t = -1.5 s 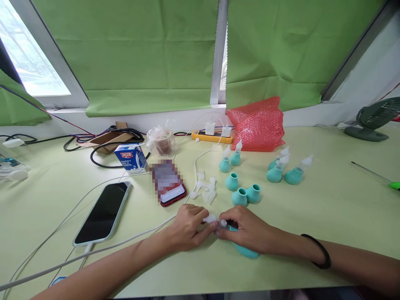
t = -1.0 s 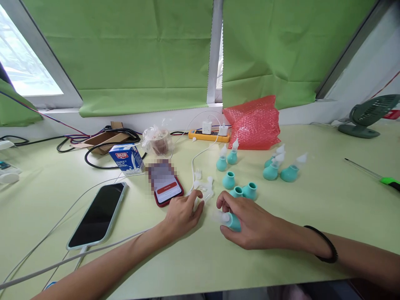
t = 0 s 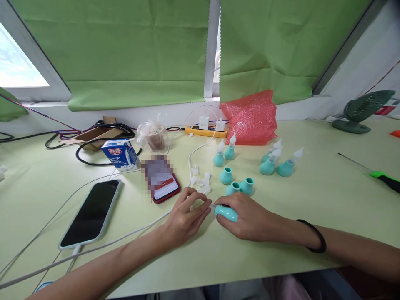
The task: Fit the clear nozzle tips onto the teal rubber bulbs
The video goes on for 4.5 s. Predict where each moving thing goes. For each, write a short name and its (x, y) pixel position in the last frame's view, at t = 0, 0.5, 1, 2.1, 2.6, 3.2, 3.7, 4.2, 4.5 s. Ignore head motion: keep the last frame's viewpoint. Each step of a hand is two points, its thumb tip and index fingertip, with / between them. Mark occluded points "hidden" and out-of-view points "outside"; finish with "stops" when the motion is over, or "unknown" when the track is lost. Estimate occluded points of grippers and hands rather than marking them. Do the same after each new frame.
teal rubber bulb: (226, 213) (223, 216) (222, 218) (222, 220) (225, 241) (237, 214) (243, 157) (243, 169) (243, 169)
left hand: (206, 210)/(214, 205) (208, 209)/(210, 212) (207, 209)/(213, 209) (195, 190)/(197, 189) (212, 229)/(202, 245) (207, 190)/(198, 188) (207, 180)/(208, 169) (216, 195)/(222, 182) (218, 182)/(219, 176)
right hand: (222, 215)/(219, 218) (219, 216)/(220, 217) (219, 218)/(220, 216) (217, 225)/(219, 219) (217, 253)/(221, 249) (230, 224)/(222, 215) (238, 155)/(237, 154) (236, 157)/(241, 158) (230, 153)/(233, 143)

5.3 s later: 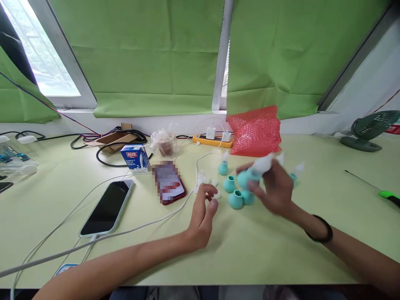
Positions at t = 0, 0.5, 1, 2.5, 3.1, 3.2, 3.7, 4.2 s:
teal rubber bulb: (248, 178) (233, 221) (235, 235) (237, 223) (235, 227) (235, 226) (233, 229) (235, 230)
translucent nozzle tip: (266, 162) (208, 211) (199, 189) hidden hidden hidden hidden hidden
clear nozzle base: (257, 170) (216, 214) (214, 231) (220, 213) (220, 211) (220, 210) (220, 213) (220, 214)
left hand: (212, 199)/(216, 195) (216, 198)/(202, 214) (204, 187)/(200, 187) (216, 213)/(223, 212) (216, 212)/(221, 211) (216, 211)/(220, 212) (214, 213)/(215, 215) (214, 211)/(215, 217)
right hand: (247, 183)/(252, 173) (223, 222)/(223, 219) (228, 244)/(223, 231) (228, 222)/(223, 213) (234, 225)/(222, 220) (234, 225)/(223, 220) (238, 225)/(223, 223) (232, 227)/(224, 221)

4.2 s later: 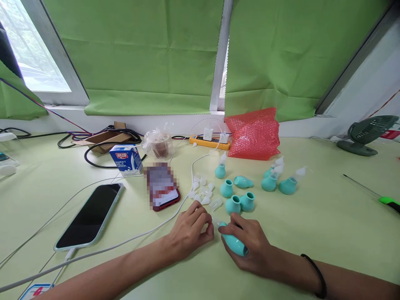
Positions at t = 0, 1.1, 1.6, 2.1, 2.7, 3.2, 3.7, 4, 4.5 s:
teal rubber bulb: (233, 242) (237, 240) (236, 247) (234, 243) (232, 248) (234, 250) (234, 250) (234, 251) (236, 237)
clear nozzle base: (216, 224) (218, 223) (214, 234) (212, 236) (209, 244) (212, 247) (209, 246) (210, 247) (218, 230)
left hand: (210, 221)/(211, 227) (210, 222)/(213, 225) (196, 197)/(202, 192) (221, 239)/(212, 233) (162, 171)/(170, 168) (166, 177)/(174, 173) (176, 200)/(179, 205) (178, 197)/(182, 203) (218, 221)/(219, 216)
right hand: (230, 239)/(221, 233) (227, 236)/(225, 229) (227, 245)/(223, 238) (226, 249)/(225, 235) (226, 254)/(224, 243) (228, 258)/(225, 247) (227, 256)/(224, 245) (228, 258)/(224, 247) (227, 244)/(229, 232)

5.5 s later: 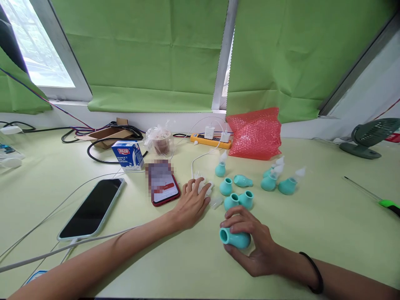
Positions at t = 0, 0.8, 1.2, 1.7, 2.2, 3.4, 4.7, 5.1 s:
teal rubber bulb: (236, 238) (237, 167) stops
teal rubber bulb: (220, 169) (220, 169) (220, 169) (220, 169) (229, 161) (232, 246) (232, 247) (228, 238)
translucent nozzle tip: (223, 157) (223, 157) (223, 157) (223, 157) (245, 146) (212, 222) (208, 193) hidden
clear nozzle base: hidden hidden hidden hidden (238, 152) (219, 230) (217, 226) (218, 213)
left hand: (208, 199)/(213, 186) (228, 216)/(241, 197) (225, 216)/(241, 197) (226, 219)/(236, 209) (227, 228)/(230, 227) (201, 179)/(199, 181) (213, 197)/(211, 191) (217, 219)/(214, 217)
right hand: (230, 247)/(231, 235) (243, 171)/(239, 169) (238, 171)/(236, 164) (235, 162)/(238, 156) (236, 155)/(233, 149) (218, 237)/(217, 237) (219, 230)/(219, 244) (222, 212)/(216, 224)

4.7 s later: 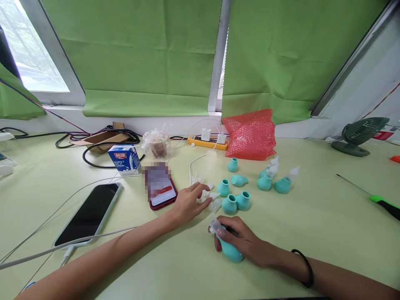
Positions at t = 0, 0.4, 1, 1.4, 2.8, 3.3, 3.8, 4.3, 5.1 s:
teal rubber bulb: (231, 247) (227, 239) (226, 236) (227, 237) (229, 250) (227, 255) (227, 240) (219, 165) (218, 170)
clear nozzle base: (216, 227) (216, 214) (216, 211) (215, 212) (206, 233) (204, 220) hidden hidden hidden
left hand: (211, 199)/(209, 193) (215, 220)/(212, 218) (210, 218)/(215, 215) (206, 217)/(211, 219) (217, 232)/(205, 240) (208, 204)/(196, 228) (204, 209)/(211, 199) (205, 211)/(198, 214) (204, 211)/(211, 208)
right hand: (217, 231)/(217, 245) (219, 213)/(214, 226) (218, 210)/(215, 225) (218, 211)/(216, 226) (210, 248)/(218, 253) (215, 270)/(219, 261) (221, 245)/(214, 240) (215, 161)/(214, 160) (260, 165)/(262, 151)

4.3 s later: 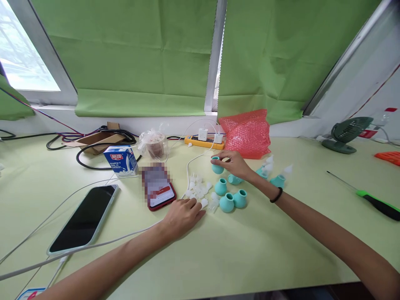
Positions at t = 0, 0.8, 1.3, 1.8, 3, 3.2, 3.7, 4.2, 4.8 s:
pair of teal bulbs with nozzles: (264, 171) (264, 171) (260, 162) (208, 259) (263, 285) (263, 282) (264, 284) stops
bunch of three open teal bulbs: (229, 197) (229, 197) (229, 197) (229, 197) (233, 187) (247, 161) (244, 171) stops
left hand: (204, 210)/(196, 214) (203, 210)/(209, 207) (205, 223)/(205, 201) (219, 260)/(205, 259) outside/(261, 285) outside/(260, 283) outside/(260, 282) outside/(259, 284) outside/(260, 283)
right hand: (213, 160)/(212, 160) (256, 164)/(258, 150) (268, 158)/(268, 161) (221, 240)/(211, 217) (227, 187)/(227, 179) (241, 158)/(245, 154) (245, 159)/(247, 154) (242, 155)/(244, 153) (236, 153)/(234, 147)

